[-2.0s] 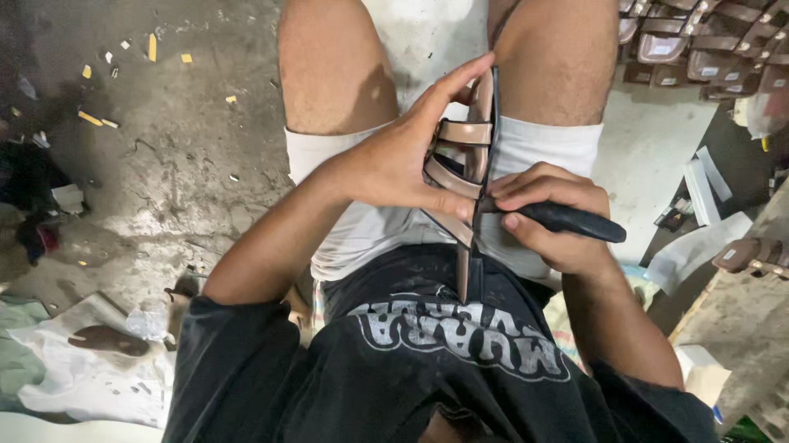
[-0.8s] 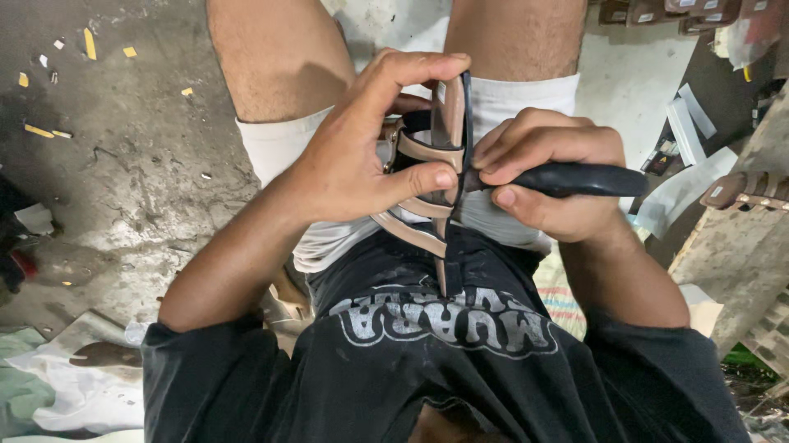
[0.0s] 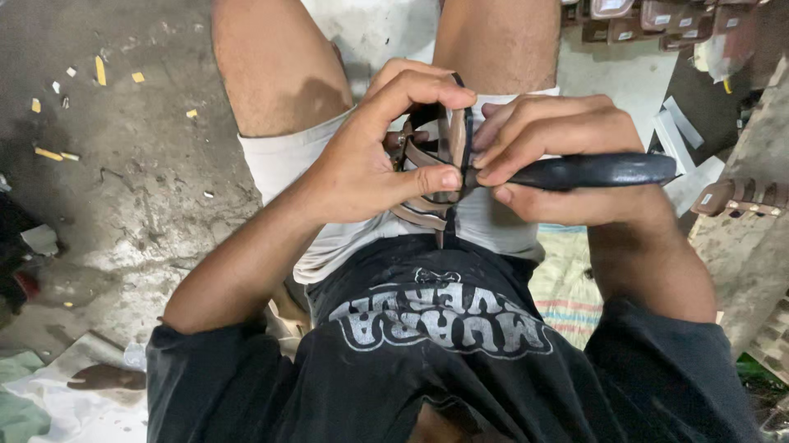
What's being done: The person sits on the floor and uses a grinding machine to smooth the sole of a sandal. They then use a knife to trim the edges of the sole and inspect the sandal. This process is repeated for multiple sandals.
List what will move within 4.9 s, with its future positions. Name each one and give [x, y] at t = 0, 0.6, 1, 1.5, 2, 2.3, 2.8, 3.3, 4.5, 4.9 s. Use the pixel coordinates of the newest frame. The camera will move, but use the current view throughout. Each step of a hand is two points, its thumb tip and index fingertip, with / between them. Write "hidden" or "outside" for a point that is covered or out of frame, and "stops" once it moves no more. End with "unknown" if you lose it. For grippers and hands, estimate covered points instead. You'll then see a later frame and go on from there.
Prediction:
tan strappy sandal with black sole: [449, 166] [452, 170] [460, 181] [415, 197] [416, 219] [414, 217] [422, 220] [428, 176] [415, 187] [437, 185]
black-handled hammer: [573, 171] [577, 190] [608, 198] [523, 232] [506, 252] [508, 255] [515, 243] [513, 231] [519, 257] [533, 259]
left hand: [457, 186]/[455, 109] [464, 177]/[461, 146] [481, 206]/[477, 170] [432, 245]/[456, 149] [429, 259]/[451, 188] [425, 263]/[450, 194] [439, 263]/[465, 208] [450, 208]/[396, 109] [429, 258]/[428, 161] [441, 258]/[455, 180]
right hand: [498, 191]/[495, 172] [518, 196]/[519, 176] [529, 212]/[525, 190] [467, 241]/[464, 228] [459, 258]/[461, 249] [460, 263]/[463, 252] [467, 253]/[464, 242] [456, 216]/[471, 186] [463, 261]/[464, 246] [480, 260]/[483, 248]

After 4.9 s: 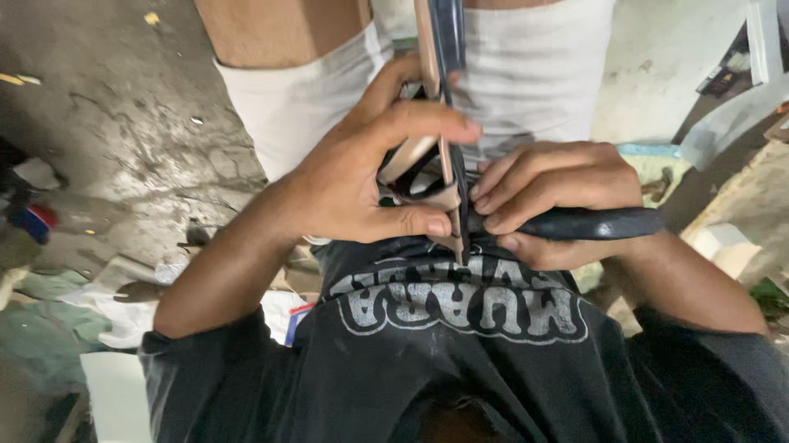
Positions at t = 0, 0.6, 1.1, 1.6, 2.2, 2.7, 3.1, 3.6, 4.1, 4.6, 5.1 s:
tan strappy sandal with black sole: [440, 138] [450, 131] [451, 139] [449, 141] [462, 169] [466, 153] [448, 6] [489, 26] [501, 19] [537, 101] [535, 125]
black-handled hammer: [567, 224] [588, 204] [581, 209] [589, 185] [600, 181] [541, 175] [539, 172] stops
left hand: [446, 234]/[464, 132] [426, 180]/outside [447, 214]/[445, 45] [444, 170]/[433, 46] [447, 184]/[452, 83] [452, 190]/[454, 50] [578, 86]/[787, 145] [407, 33]/outside [408, 21]/outside [439, 121]/[463, 79] [411, 165]/[441, 123]
right hand: [498, 231]/[502, 219] [524, 228]/[524, 213] [500, 237]/[501, 228] [504, 202]/[504, 183] [513, 217]/[509, 196] [510, 143]/[492, 116] [618, 119]/[637, 67] [604, 42]/[599, 37] [602, 42]/outside [628, 122]/[662, 53] [620, 154]/[662, 80]

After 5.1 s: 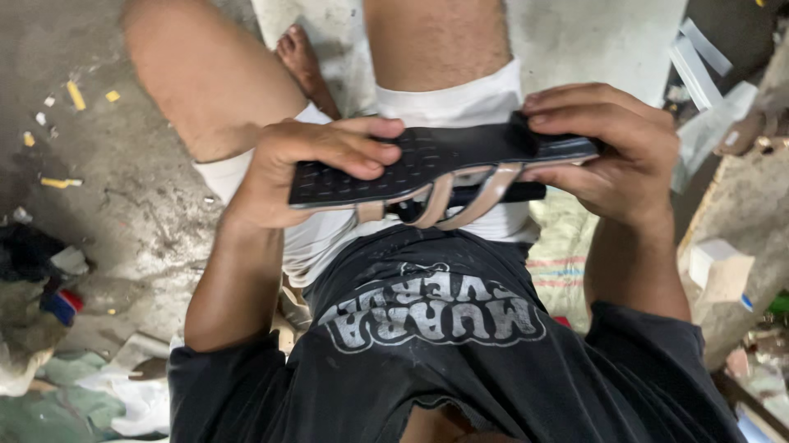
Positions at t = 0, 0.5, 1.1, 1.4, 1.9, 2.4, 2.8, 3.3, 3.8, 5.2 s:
tan strappy sandal with black sole: [444, 166] [481, 117] outside outside outside hidden hidden hidden hidden hidden
left hand: [355, 207]/[370, 173] [378, 157]/[401, 91] [488, 154]/[517, 91] [291, 31]/outside [277, 70]/[236, 0] outside outside outside outside outside
right hand: [520, 180]/[534, 122] [611, 108]/[663, 13] [698, 53]/outside outside outside outside outside outside unknown

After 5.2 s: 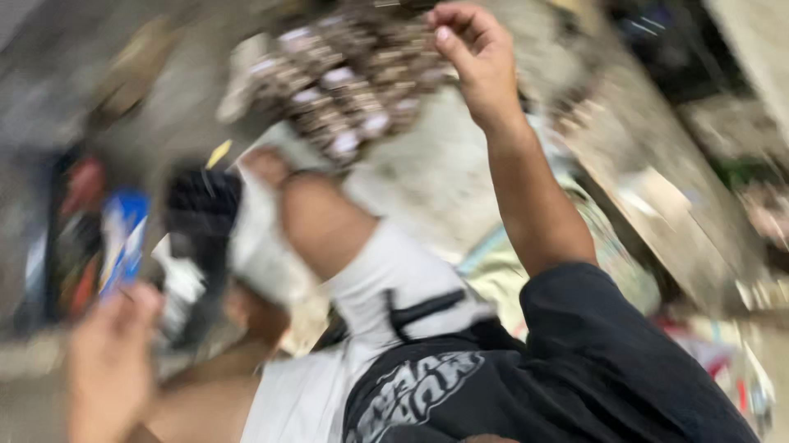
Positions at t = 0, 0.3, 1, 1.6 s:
black rubber sole: [197, 240] [322, 276] [287, 274] [287, 274]
tan strappy sandal upper without outsole: hidden hidden [409, 126] outside
left hand: [146, 298]/[156, 299] [294, 290]/[297, 295] [298, 265]/[372, 222] [27, 416]/outside

